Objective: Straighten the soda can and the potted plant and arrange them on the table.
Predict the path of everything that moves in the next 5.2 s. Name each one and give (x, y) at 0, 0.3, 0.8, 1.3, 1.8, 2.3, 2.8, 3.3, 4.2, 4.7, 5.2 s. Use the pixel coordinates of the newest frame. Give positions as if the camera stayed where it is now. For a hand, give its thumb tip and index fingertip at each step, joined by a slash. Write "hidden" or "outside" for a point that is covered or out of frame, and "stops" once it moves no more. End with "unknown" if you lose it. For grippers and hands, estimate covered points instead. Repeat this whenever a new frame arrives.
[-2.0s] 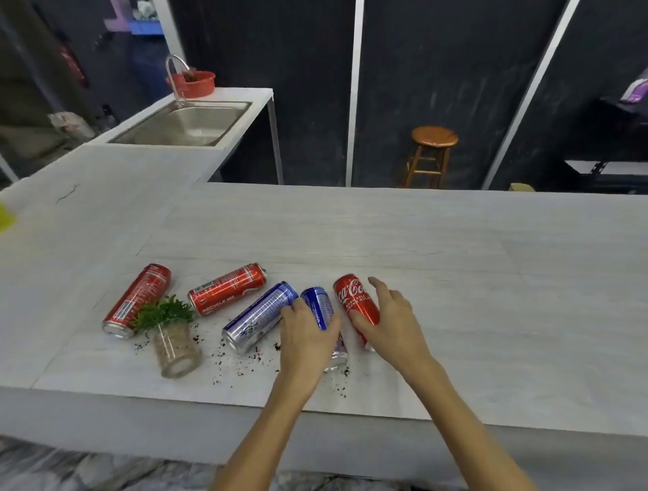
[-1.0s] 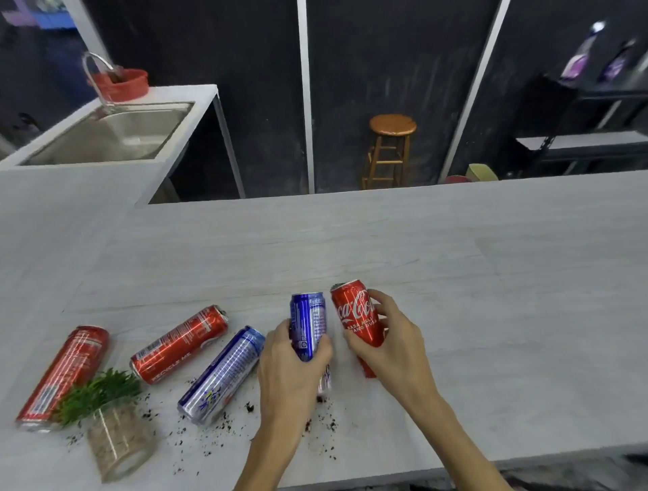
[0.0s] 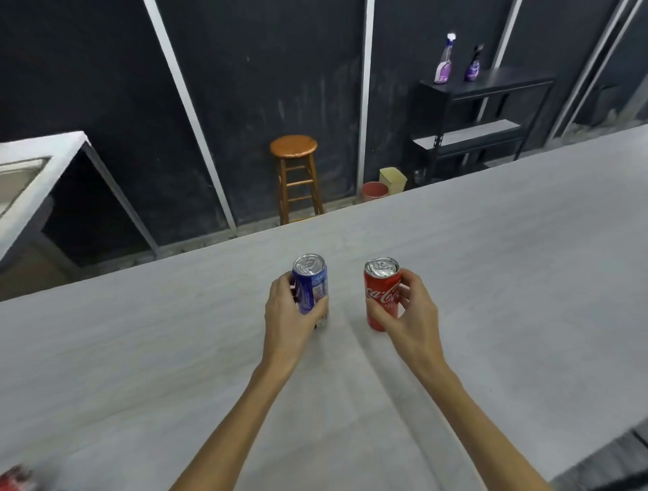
red Coca-Cola can: (383, 293) (368, 268) (365, 258) stops
blue soda can: (311, 289) (312, 266) (306, 257) stops
blue soda can: outside outside outside outside outside outside outside outside outside (171, 389) (246, 284)
red Coca-Cola can: (14, 480) (14, 480) (14, 480) (14, 480) (14, 480) (14, 480) outside outside outside (117, 389) (192, 296)
left hand: (326, 298)/(298, 272) (326, 274)/(298, 253) (320, 267)/(296, 252) (298, 302)/(269, 278) (184, 384)/(158, 347) (1, 489)/outside outside outside outside (104, 387)/(84, 358) (199, 290)/(167, 274)
right hand: (369, 303)/(392, 270) (359, 275)/(378, 247) (355, 268)/(372, 240) (350, 294)/(384, 263) (214, 408)/(263, 353) outside/(120, 468) outside/(84, 488) outside/(69, 475) outside/(71, 443) (135, 396)/(185, 337) (230, 293)/(251, 257)

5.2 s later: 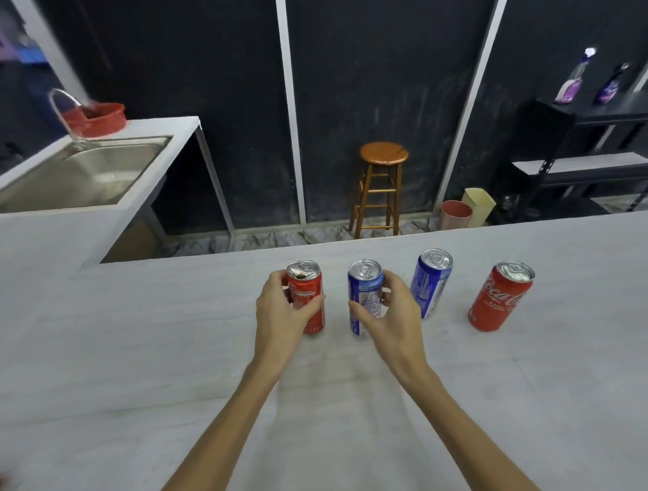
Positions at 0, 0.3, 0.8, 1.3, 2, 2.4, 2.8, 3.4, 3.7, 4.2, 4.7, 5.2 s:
blue soda can: (364, 297) (368, 283) stops
red Coca-Cola can: (306, 297) (311, 284) stops
red Coca-Cola can: outside outside outside outside outside outside outside outside (25, 426) (95, 327) (106, 305) (109, 308)
small potted plant: outside outside outside outside outside outside outside outside (82, 428) (176, 311) (192, 299) (188, 302)
left hand: (323, 294)/(293, 271) (330, 283)/(298, 261) (329, 284)/(298, 261) (295, 332)/(261, 300) (19, 451)/(1, 409) outside outside outside (17, 423)/outside (103, 328)/(69, 302) (123, 311)/(87, 286) (129, 341)/(96, 318)
right hand: (352, 304)/(377, 270) (357, 292)/(379, 261) (359, 291)/(381, 262) (339, 332)/(371, 300) outside/(134, 476) outside outside outside (63, 474)/(103, 425) (168, 342)/(188, 311) (182, 327)/(201, 299) (179, 341)/(214, 308)

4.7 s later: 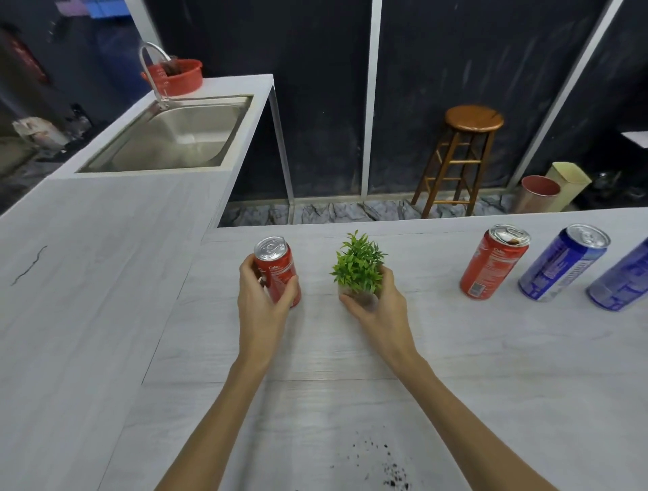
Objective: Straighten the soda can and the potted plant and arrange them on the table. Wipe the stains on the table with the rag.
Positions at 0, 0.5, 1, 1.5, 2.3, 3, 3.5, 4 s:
left hand: (296, 279)/(262, 251) (299, 310)/(260, 284) (342, 404)/(321, 361) outside/(524, 462) outside outside outside outside
right hand: (344, 299)/(365, 271) (351, 314)/(379, 282) (420, 410)/(454, 371) outside unknown

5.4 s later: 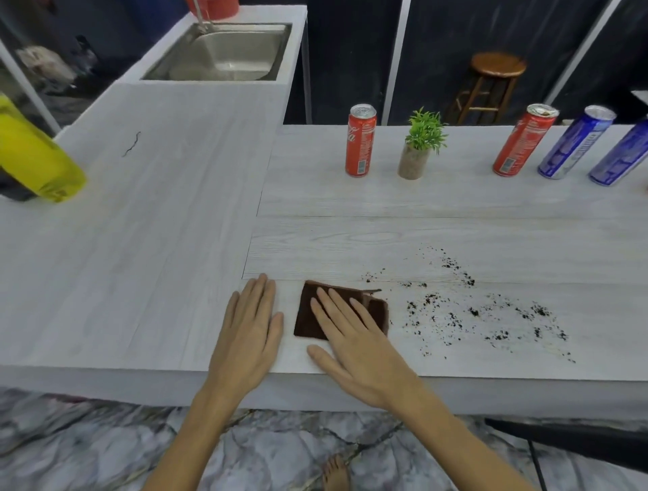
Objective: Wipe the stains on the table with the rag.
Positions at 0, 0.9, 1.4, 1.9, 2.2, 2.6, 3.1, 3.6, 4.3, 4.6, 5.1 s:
dark brown rag: (339, 312) (386, 316) (368, 338) (351, 328) (374, 285) (377, 339) (372, 280) (405, 265) (374, 260) (373, 329) (340, 318)
left hand: (275, 313)/(268, 279) (275, 312)/(265, 276) (275, 313)/(265, 277) (276, 312)/(267, 276) (276, 313)/(266, 277) (276, 310)/(266, 274) (304, 293)/(294, 259) (305, 292)/(294, 259) (288, 294)/(279, 261) (280, 297)/(272, 265) (280, 297)/(271, 264)
right hand: (312, 346)/(318, 297) (359, 344)/(366, 297) (337, 377)/(344, 320) (318, 370)/(327, 312) (340, 307)/(357, 264) (346, 380)/(354, 321) (337, 306)/(351, 262) (375, 284)/(385, 247) (343, 283)/(353, 243) (348, 368)/(344, 314) (315, 356)/(313, 305)

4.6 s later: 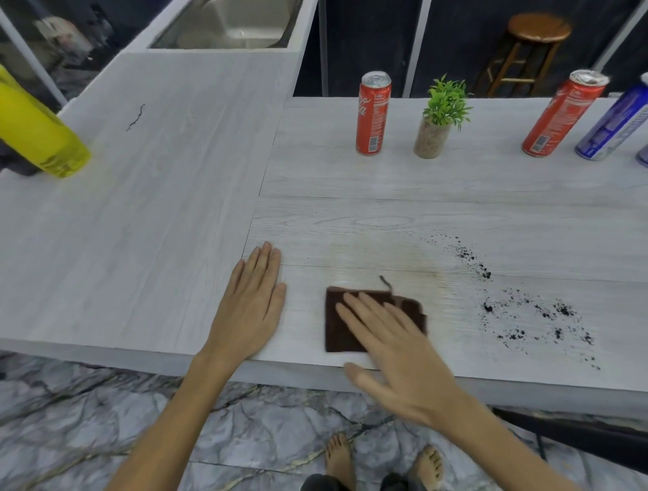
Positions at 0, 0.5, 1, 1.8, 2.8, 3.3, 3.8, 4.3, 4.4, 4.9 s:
dark brown rag: (374, 322) (339, 308) (350, 265) (366, 297) (428, 282) (377, 234) (409, 233) (401, 309) (404, 273) (403, 331)
left hand: (277, 283)/(271, 249) (277, 283)/(270, 248) (278, 283)/(270, 248) (287, 280)/(280, 244) (322, 255)/(311, 222) (319, 253)/(311, 223) (275, 270)/(265, 236) stops
right hand: (345, 361)/(344, 304) (310, 347)/(312, 293) (315, 293)/(327, 248) (331, 329)/(338, 278) (400, 314)/(400, 264) (349, 259)/(353, 219) (379, 251)/(386, 216) (374, 338)/(370, 289) (375, 295)/(379, 253) (371, 368)/(372, 311)

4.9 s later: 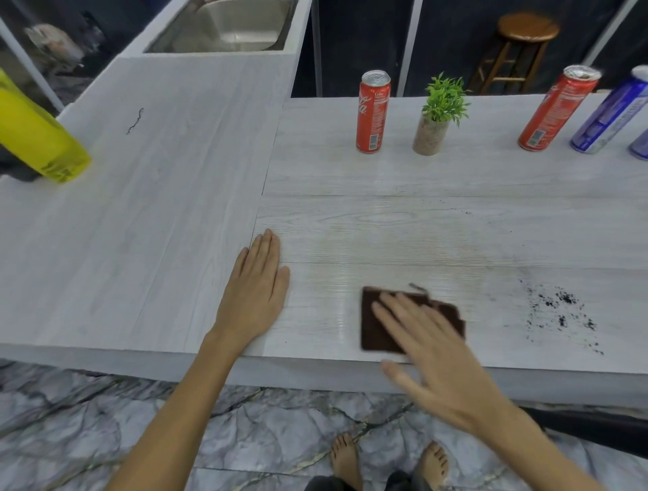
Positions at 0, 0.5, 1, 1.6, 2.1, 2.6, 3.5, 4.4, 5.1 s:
dark brown rag: (411, 322) (396, 304) (511, 263) (505, 264) (517, 292) (518, 330) (601, 320) (589, 275) (505, 323)
left hand: (280, 267)/(270, 234) (322, 263)/(318, 232) (387, 272)/(373, 235) (386, 272)/(373, 235) (386, 272)/(373, 235) (392, 268)/(379, 233) (430, 269)/(410, 233) (427, 269)/(410, 232) (363, 276)/(351, 242)
right hand: (382, 359)/(380, 304) (364, 338)/(368, 286) (472, 277)/(483, 239) (470, 282)/(476, 243) (484, 316)/(486, 269) (480, 363)/(487, 305) (566, 349)/(562, 295) (554, 294)/(554, 251) (479, 354)/(469, 302)

